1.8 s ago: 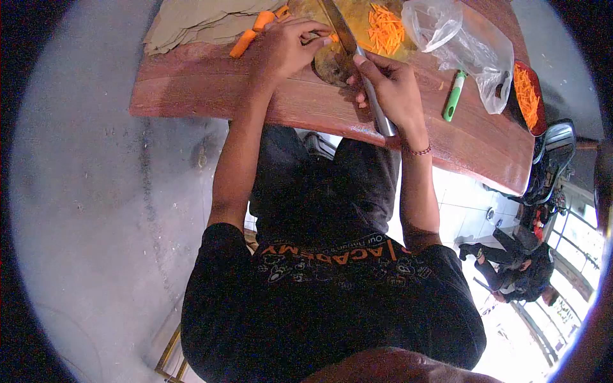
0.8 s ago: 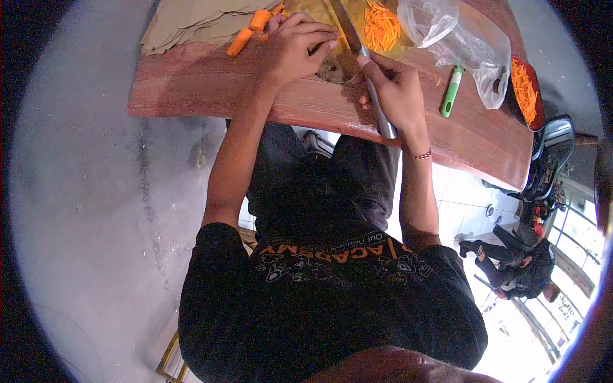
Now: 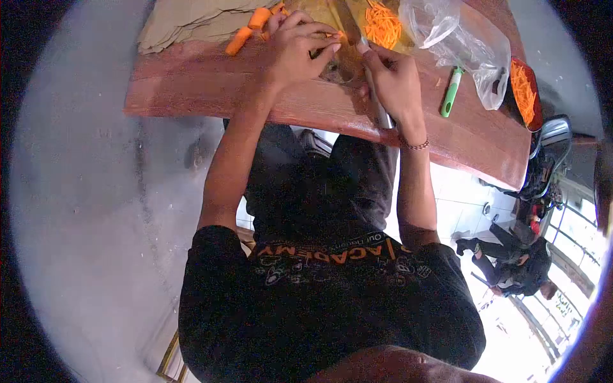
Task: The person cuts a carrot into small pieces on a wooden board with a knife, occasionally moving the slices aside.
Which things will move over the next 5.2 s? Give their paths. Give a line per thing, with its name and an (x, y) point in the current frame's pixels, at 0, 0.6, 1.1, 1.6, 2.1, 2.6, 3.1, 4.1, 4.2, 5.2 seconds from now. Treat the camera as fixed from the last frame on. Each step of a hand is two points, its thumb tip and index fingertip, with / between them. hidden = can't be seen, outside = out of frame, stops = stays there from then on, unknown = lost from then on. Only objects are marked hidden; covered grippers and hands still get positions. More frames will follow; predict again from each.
steel kitchen knife: (361, 44) (356, 33) (348, 33) (352, 43) (355, 41) (348, 41) (351, 39) (343, 49) (341, 46) (343, 35)
left hand: (335, 48)/(336, 41) (333, 48)/(332, 42) (332, 49)/(333, 42) (332, 49)/(332, 42) (332, 50)/(333, 43) (330, 50)/(330, 43) (320, 35)/(317, 26) (325, 41)/(322, 35) stops
right hand: (364, 46)/(360, 65) (358, 36)/(353, 53) (350, 37)/(351, 54) (353, 45)/(351, 64) (356, 43)/(354, 62) (348, 43)/(351, 56) (351, 43)/(350, 56) (343, 53)/(346, 58) (341, 49)/(345, 56) (342, 38)/(340, 51)

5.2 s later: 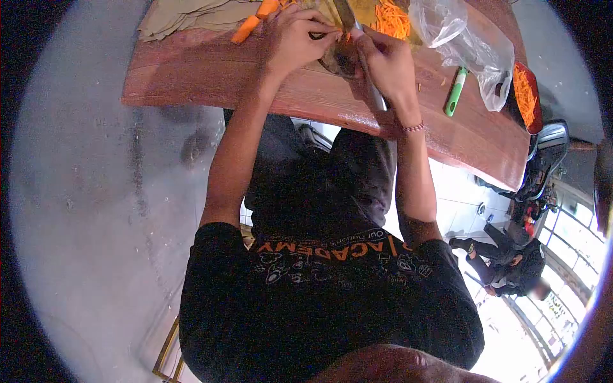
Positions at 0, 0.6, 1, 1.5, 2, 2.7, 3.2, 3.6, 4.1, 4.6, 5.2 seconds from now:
steel kitchen knife: (355, 29) (355, 42) (347, 26) (355, 39) (349, 39) (349, 40) (355, 21) (356, 49) (394, 50) (394, 55) (386, 57)
small carrot piece: hidden hidden hidden hidden hidden hidden hidden (299, 47) (326, 39) (352, 33) (352, 30)
left hand: (333, 35)/(331, 28) (334, 36)/(331, 29) (330, 37)/(330, 31) (336, 38)/(330, 34) (334, 42)/(332, 35) (331, 41)/(331, 37) (333, 41)/(331, 38) (283, 24)/(284, 14) (303, 51)/(295, 40) (350, 38)/(342, 21) (329, 29)/(328, 16)
right hand: (355, 32)/(351, 45) (353, 44)/(352, 59) (347, 28)/(349, 38) (354, 44)/(348, 60) (350, 44)/(352, 49) (349, 45)/(350, 45) (354, 25)/(355, 35) (357, 48)/(349, 71) (397, 52)/(388, 66) (399, 56)/(387, 72) (388, 62)/(380, 77)

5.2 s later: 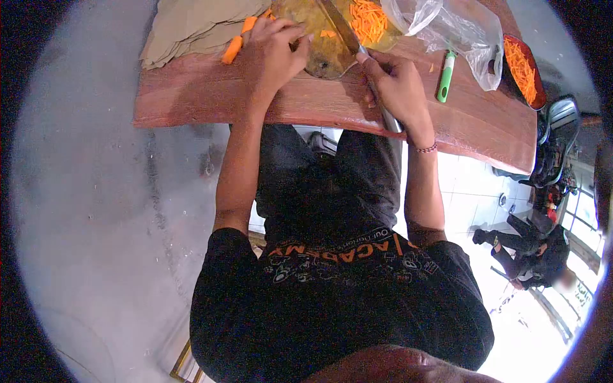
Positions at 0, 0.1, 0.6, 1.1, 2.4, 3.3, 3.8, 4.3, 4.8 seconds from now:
steel kitchen knife: (360, 53) (358, 55) (349, 47) (350, 45) (340, 22) (344, 42) (341, 39) (343, 37) (338, 35)
left hand: (305, 37)/(302, 25) (319, 40)/(319, 29) (328, 49)/(327, 42) stops
right hand: (363, 57)/(359, 73) (361, 56)/(359, 70) (351, 49)/(355, 55) (349, 49)/(353, 57) (342, 24)/(348, 33) (345, 45)/(351, 52) (342, 44)/(349, 50) (344, 39)/(350, 48) (341, 38)/(348, 44)

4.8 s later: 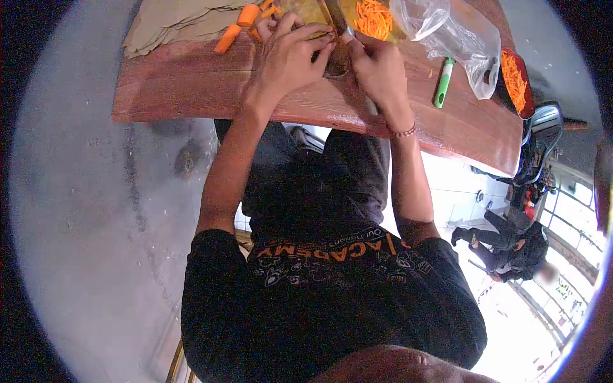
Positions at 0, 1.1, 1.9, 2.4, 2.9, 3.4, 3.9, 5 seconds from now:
steel kitchen knife: (347, 34) (352, 32) (357, 17) (355, 43) (345, 24) (344, 29) (345, 35) (343, 34)
right hand: (351, 37)/(354, 44) (352, 38)/(354, 41) (358, 20)/(363, 26) (359, 47)/(358, 48) (345, 30)/(349, 38) (344, 34)/(345, 38) (350, 36)/(350, 41) (347, 38)/(347, 45)

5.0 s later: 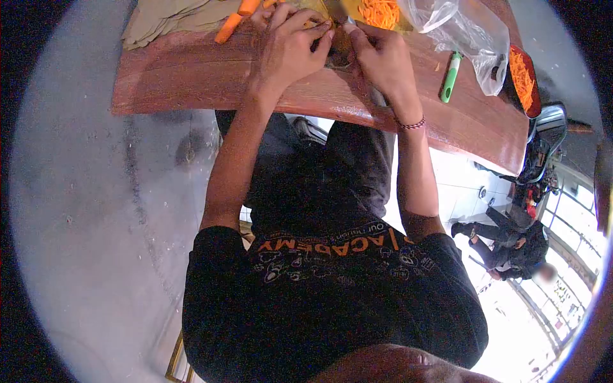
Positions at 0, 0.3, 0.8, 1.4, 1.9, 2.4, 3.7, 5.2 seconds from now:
steel kitchen knife: (348, 24) (347, 7) (353, 24) (359, 20) (357, 19) (355, 21) (344, 8) (357, 23)
left hand: (327, 35)/(328, 26) (323, 34)/(327, 27) (329, 34)/(330, 26) (330, 33)/(331, 24) (329, 34)/(328, 27) (329, 33)/(326, 27) (327, 35)/(324, 30) (304, 18)/(298, 11)
right hand: (351, 28)/(352, 35) (347, 9)/(352, 17) (355, 25)/(356, 33) (361, 19)/(364, 24) (360, 21)/(364, 24) (357, 24)/(359, 31) (347, 9)/(349, 18) (359, 24)/(354, 41)

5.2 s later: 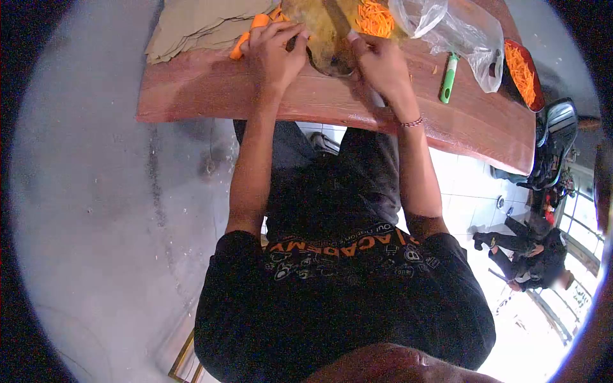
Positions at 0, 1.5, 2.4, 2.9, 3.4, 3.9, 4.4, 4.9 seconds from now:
steel kitchen knife: (351, 34) (349, 50) (350, 39) (346, 45) (342, 33) (345, 41) (343, 44) (352, 42)
left hand: (307, 34)/(302, 28) (328, 42)/(325, 32) stops
right hand: (353, 35)/(352, 51) (350, 54)/(353, 61) (353, 40)/(354, 50) (347, 48)/(351, 57) (343, 34)/(348, 46) (345, 43)/(348, 50) (344, 47)/(350, 52) (354, 45)/(357, 51)

